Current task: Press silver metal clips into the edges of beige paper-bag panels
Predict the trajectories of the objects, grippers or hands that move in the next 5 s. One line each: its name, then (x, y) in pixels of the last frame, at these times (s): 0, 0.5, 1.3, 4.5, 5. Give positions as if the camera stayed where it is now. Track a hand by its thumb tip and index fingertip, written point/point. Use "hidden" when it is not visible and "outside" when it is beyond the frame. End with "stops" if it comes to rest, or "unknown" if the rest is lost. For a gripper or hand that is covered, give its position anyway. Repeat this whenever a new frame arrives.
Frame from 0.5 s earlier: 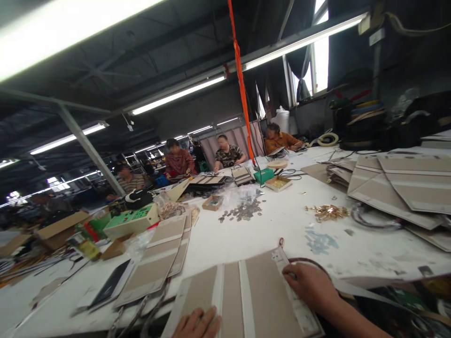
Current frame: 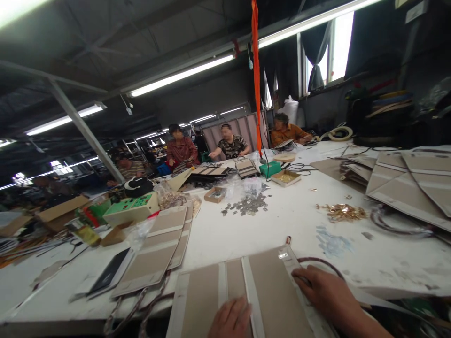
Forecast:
small metal pressing tool: (304, 280) (309, 282) (316, 285) hidden hidden

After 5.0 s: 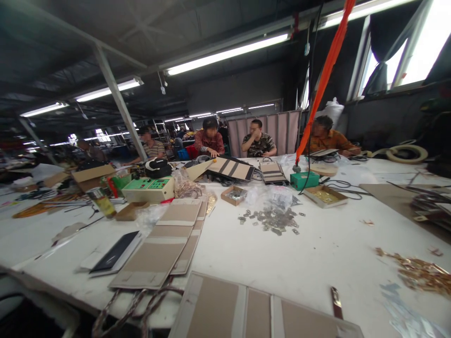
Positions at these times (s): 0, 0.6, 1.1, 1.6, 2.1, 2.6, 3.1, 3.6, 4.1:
small metal pressing tool: hidden outside outside outside (315, 229) (330, 254) (355, 297) outside outside

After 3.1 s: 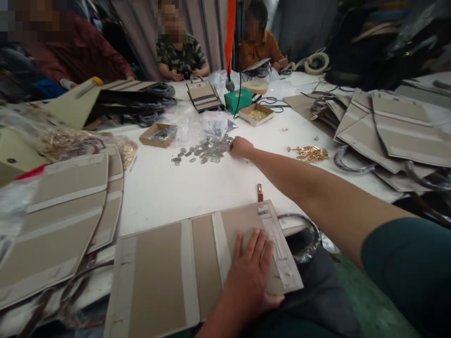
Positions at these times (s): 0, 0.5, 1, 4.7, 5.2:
small metal pressing tool: (269, 192) (291, 228) (287, 235) hidden hidden

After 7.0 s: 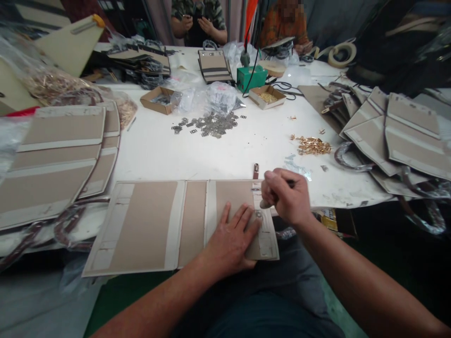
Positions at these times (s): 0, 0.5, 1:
small metal pressing tool: (268, 201) (259, 193) hidden
right hand: (264, 174)/(272, 196) (242, 186)/(256, 207) unknown

